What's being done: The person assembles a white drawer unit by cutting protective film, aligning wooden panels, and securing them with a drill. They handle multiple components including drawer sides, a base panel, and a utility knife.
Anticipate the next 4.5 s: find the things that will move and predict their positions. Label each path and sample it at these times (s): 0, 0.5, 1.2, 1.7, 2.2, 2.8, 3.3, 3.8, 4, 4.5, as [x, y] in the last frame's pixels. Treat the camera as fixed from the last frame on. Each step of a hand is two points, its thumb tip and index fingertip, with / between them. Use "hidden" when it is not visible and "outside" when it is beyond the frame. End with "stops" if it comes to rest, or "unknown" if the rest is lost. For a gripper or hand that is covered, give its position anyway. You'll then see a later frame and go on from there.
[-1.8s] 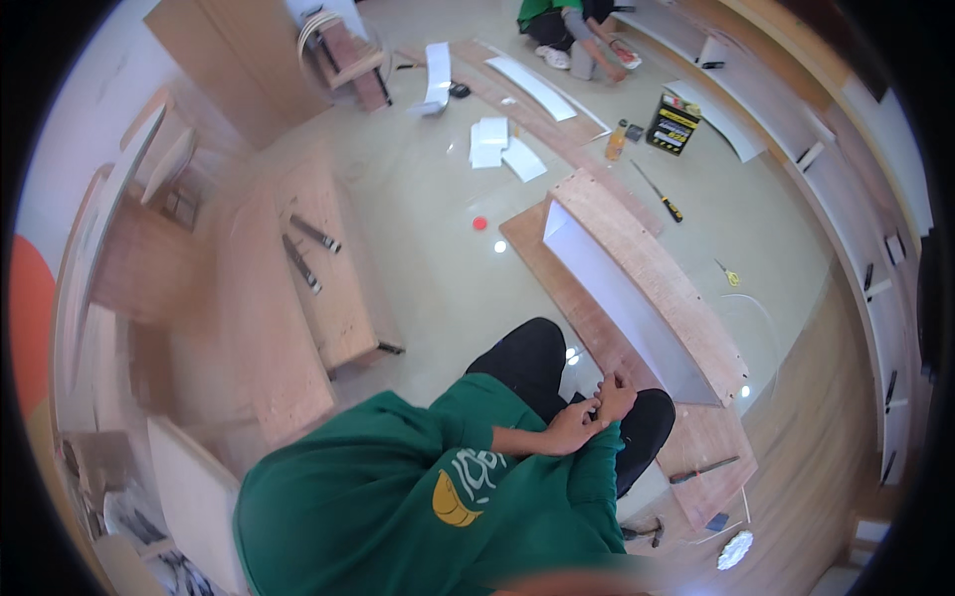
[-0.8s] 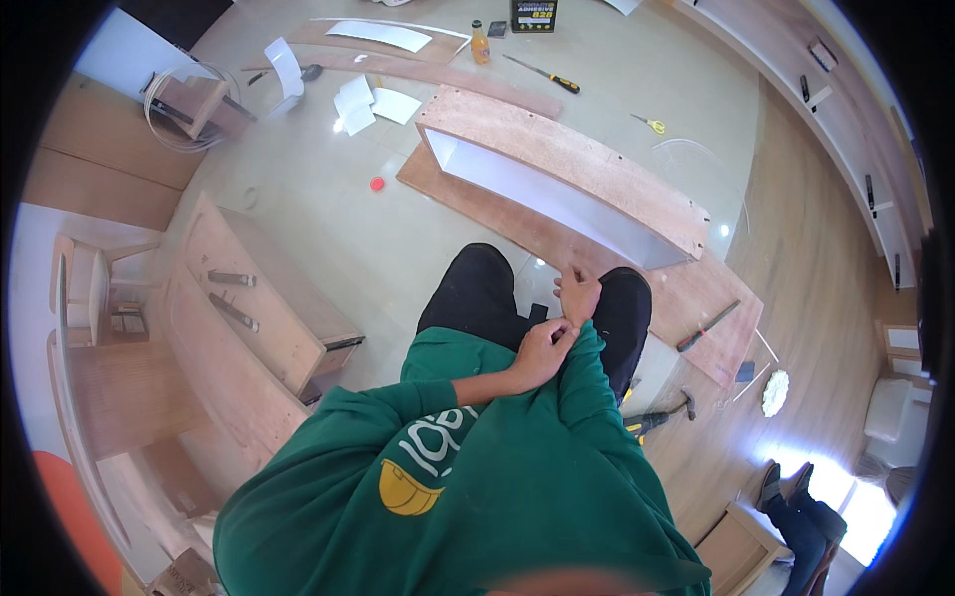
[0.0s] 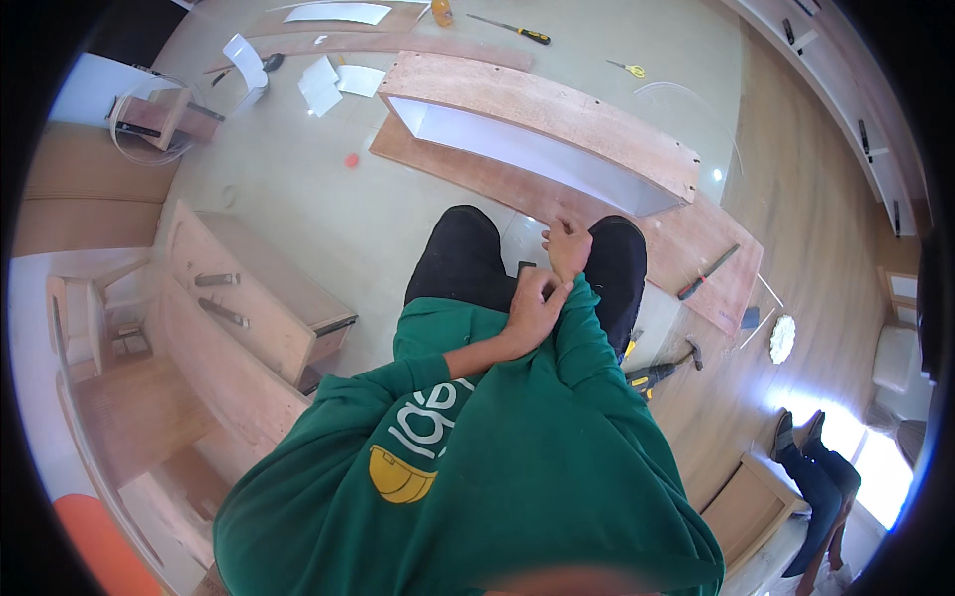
plywood drawer box with white lining: [537, 131] [537, 131] [537, 131] [544, 129] [540, 143] [538, 117] [518, 122] [517, 117] [519, 122] [532, 120]
left hand: [565, 288]/[556, 279] [569, 288]/[559, 265] [571, 277]/[558, 261] [543, 132]/[536, 125] [505, 78]/[492, 93] [502, 93]/[495, 102] stops
right hand: [555, 222]/[555, 218] [561, 220]/[560, 216] [564, 218]/[563, 213] [642, 127]/[651, 121] [655, 149]/[657, 154] [654, 163]/[655, 168] [654, 164]/[656, 172] [658, 169]/[658, 178] [649, 158]/[650, 167] outside

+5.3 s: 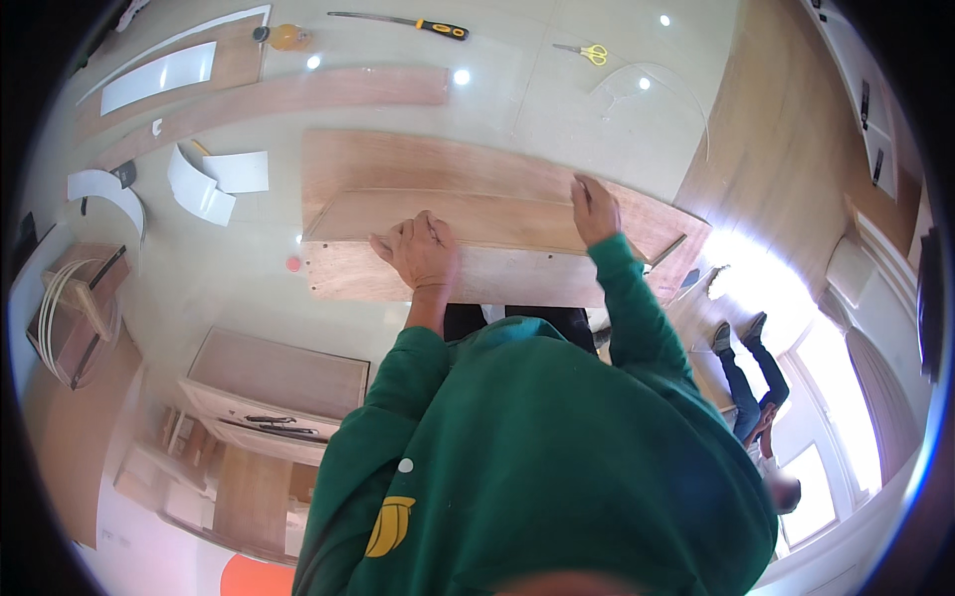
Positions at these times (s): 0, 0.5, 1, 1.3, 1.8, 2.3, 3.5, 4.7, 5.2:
plywood drawer box with white lining: [475, 249] [468, 248] [475, 244] [475, 238] [472, 243] [458, 237] [476, 246] [479, 233] [479, 233]
left hand: [434, 220]/[429, 218] [433, 220]/[428, 215] [433, 223]/[425, 216] [432, 220]/[425, 213] [434, 219]/[426, 212] [436, 219]/[429, 213] [430, 208]/[426, 207] [642, 285]/[610, 245] [556, 553]/[540, 557]
right hand: [571, 185]/[572, 176] [578, 228]/[575, 223] [575, 232]/[573, 225] [574, 230]/[573, 224] [529, 107]/[527, 122] unknown

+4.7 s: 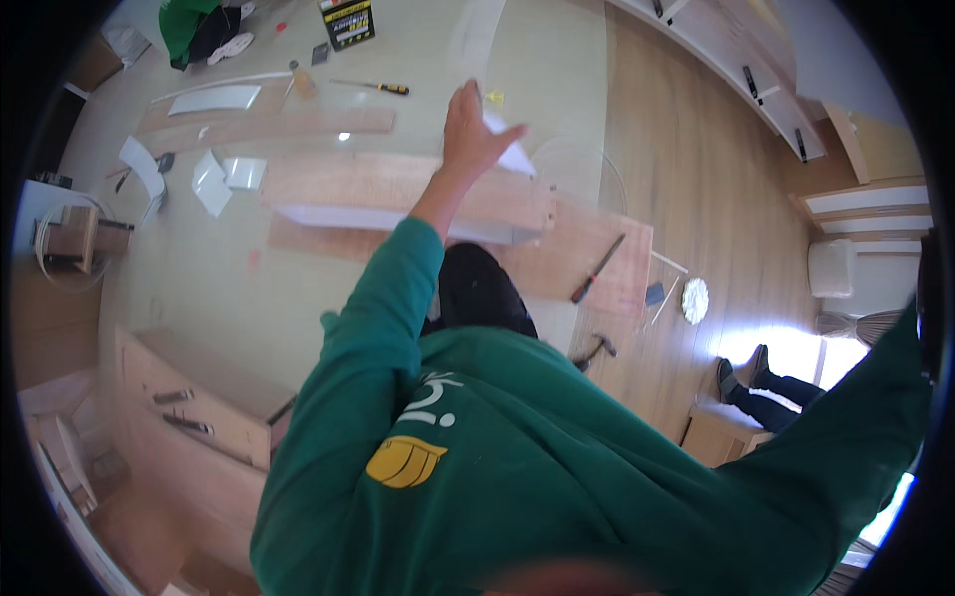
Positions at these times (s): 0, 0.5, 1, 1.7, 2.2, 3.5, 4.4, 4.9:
plywood drawer box with white lining: [403, 197] [403, 197] [403, 197] [403, 197] [403, 197] [423, 206] [435, 216] [414, 251]
large white L-shaped laminate sheet: hidden [357, 138] [557, 222] [504, 228] [557, 111] [544, 153] [531, 167] [499, 188]
left hand: [520, 128]/[467, 81] [362, 11]/outside [396, 151]/[387, 136] [407, 184]/[409, 169] [470, 11]/[470, 2] [403, 125]/[431, 115] [392, 135]/[418, 131] [371, 161]/[388, 154]

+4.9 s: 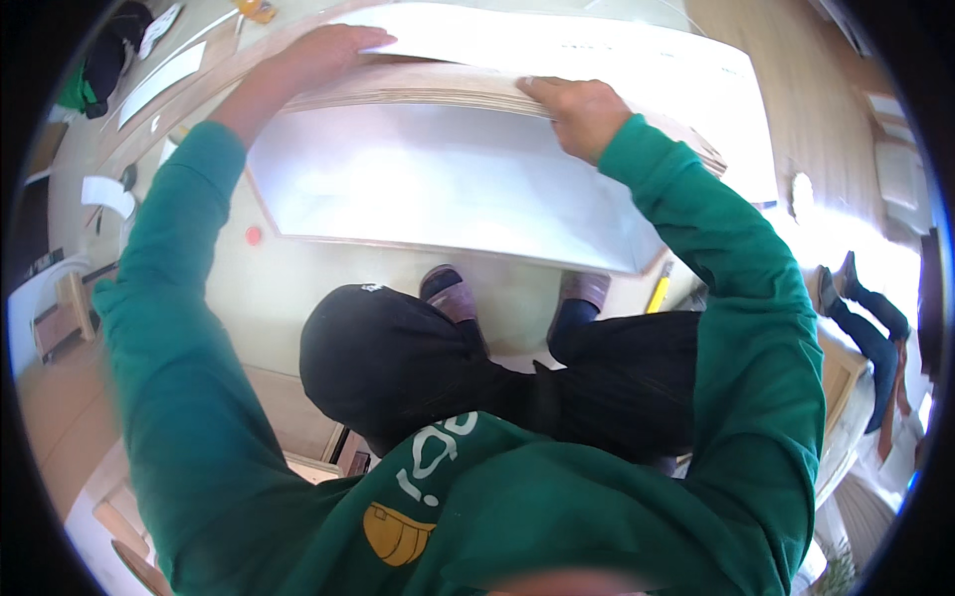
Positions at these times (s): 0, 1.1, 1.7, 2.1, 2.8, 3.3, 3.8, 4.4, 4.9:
plywood drawer box with white lining: [470, 167] [427, 181] [441, 131] [376, 142] [475, 78] [438, 91] [375, 121] [437, 197] [457, 208]
large white L-shaped laminate sheet: [582, 49] [483, 39] stops
left hand: [359, 54]/[384, 38] [387, 217]/[382, 192] [358, 122]/[350, 85] [415, 119]/[403, 80] [380, 91]/[371, 49] [377, 85]/[369, 49] [394, 99]/[383, 63] [271, 193]/[238, 182] [290, 206]/[282, 206]
right hand: [557, 107]/[518, 80] [583, 197]/[557, 166] [568, 90]/[561, 69] [538, 53]/[557, 57] [495, 55]/[483, 24] [524, 26]/[507, 14] [525, 74]/[515, 34] [542, 269]/[537, 254] [627, 121]/[656, 95]

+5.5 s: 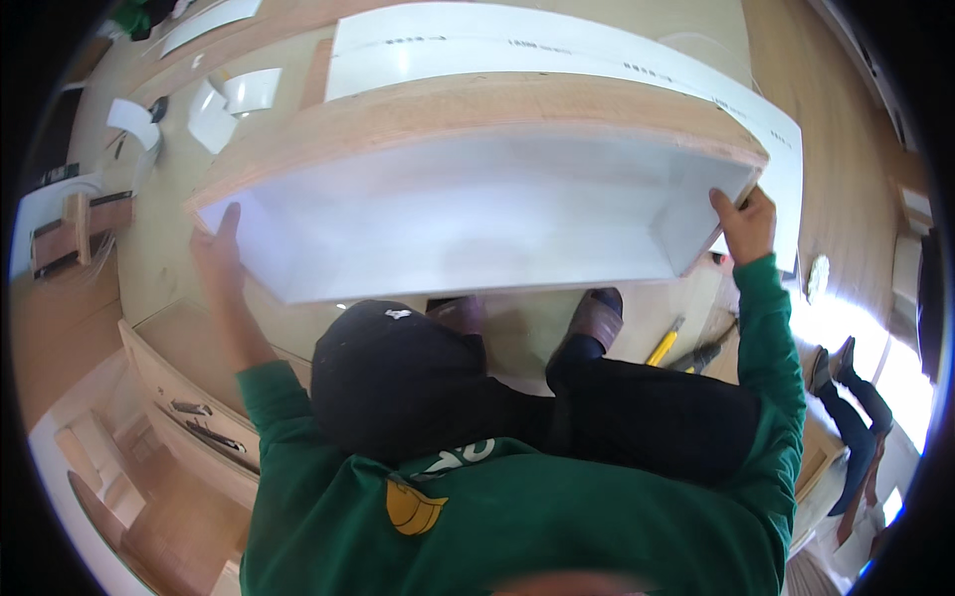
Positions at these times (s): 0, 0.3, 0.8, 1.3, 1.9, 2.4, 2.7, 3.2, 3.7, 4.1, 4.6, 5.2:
plywood drawer box with white lining: [480, 186] [466, 152] [463, 156] [453, 161] [448, 164] [448, 168] [470, 170] [503, 171] [484, 177] [496, 168] [502, 152] [452, 151]
large white L-shaped laminate sheet: [582, 52] [582, 52] [582, 52] [582, 52] [582, 52] [582, 52] [582, 52] [582, 52] [582, 52] [582, 52] [666, 69] [736, 228]
left hand: [238, 207]/[230, 197] [241, 203]/[234, 192] [247, 207]/[241, 196] [253, 210]/[246, 197] [254, 205]/[252, 196] [258, 208]/[253, 198] [262, 225]/[249, 218] [249, 206]/[237, 199] [367, 262]/[359, 250] [323, 199]/[374, 165] [332, 177]/[353, 141] [242, 191]/[264, 136]
right hand: [710, 196]/[716, 193] [681, 210]/[691, 199] [678, 217]/[681, 211] [654, 226]/[659, 221] [650, 230]/[652, 224] [653, 230]/[654, 224] [630, 232]/[628, 219] [632, 239]/[634, 235] [656, 239]/[659, 235] [647, 230]/[664, 205] [642, 249]/[669, 203] [654, 291]/[658, 268]

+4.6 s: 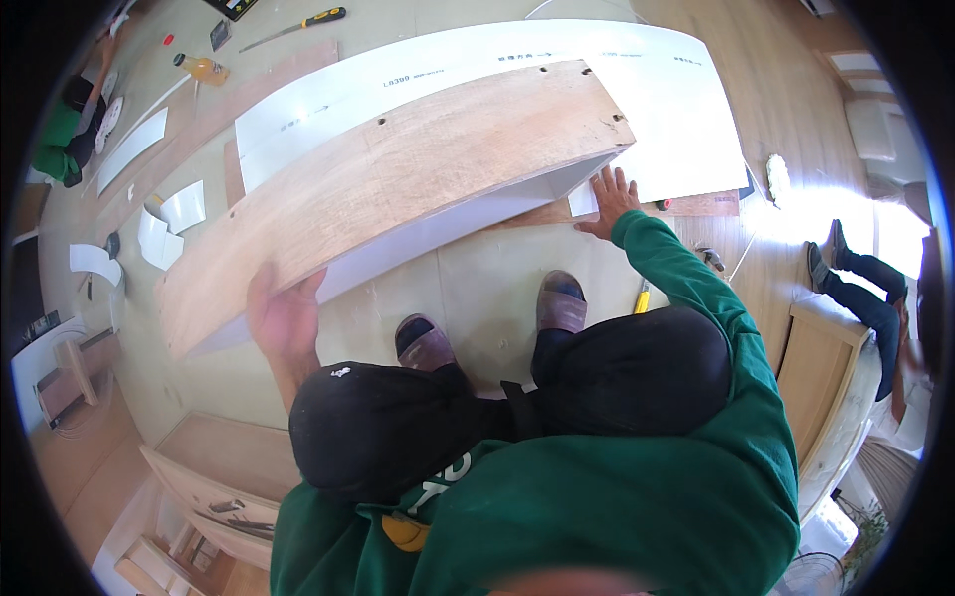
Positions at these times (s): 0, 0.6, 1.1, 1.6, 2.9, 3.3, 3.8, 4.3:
plywood drawer box with white lining: [395, 194] [337, 218] [384, 194] [391, 177] [412, 174] [363, 183] [325, 200] [362, 159]
large white L-shaped laminate sheet: [515, 48] [648, 161] [693, 200] [693, 175] stops
left hand: [258, 273]/[266, 235] [184, 315]/[187, 264] [202, 261]/[208, 220] [251, 201]/[273, 168] [294, 204]/[316, 179] [317, 207]/[343, 174] [310, 195]/[340, 169] [296, 202]/[313, 167]
right hand: [584, 225]/[595, 170] [612, 260]/[608, 237] [578, 293]/[583, 268] [498, 256]/[475, 217] [493, 240]/[473, 210] [524, 253]/[521, 212] [624, 330]/[591, 270] [450, 245]/[387, 104]

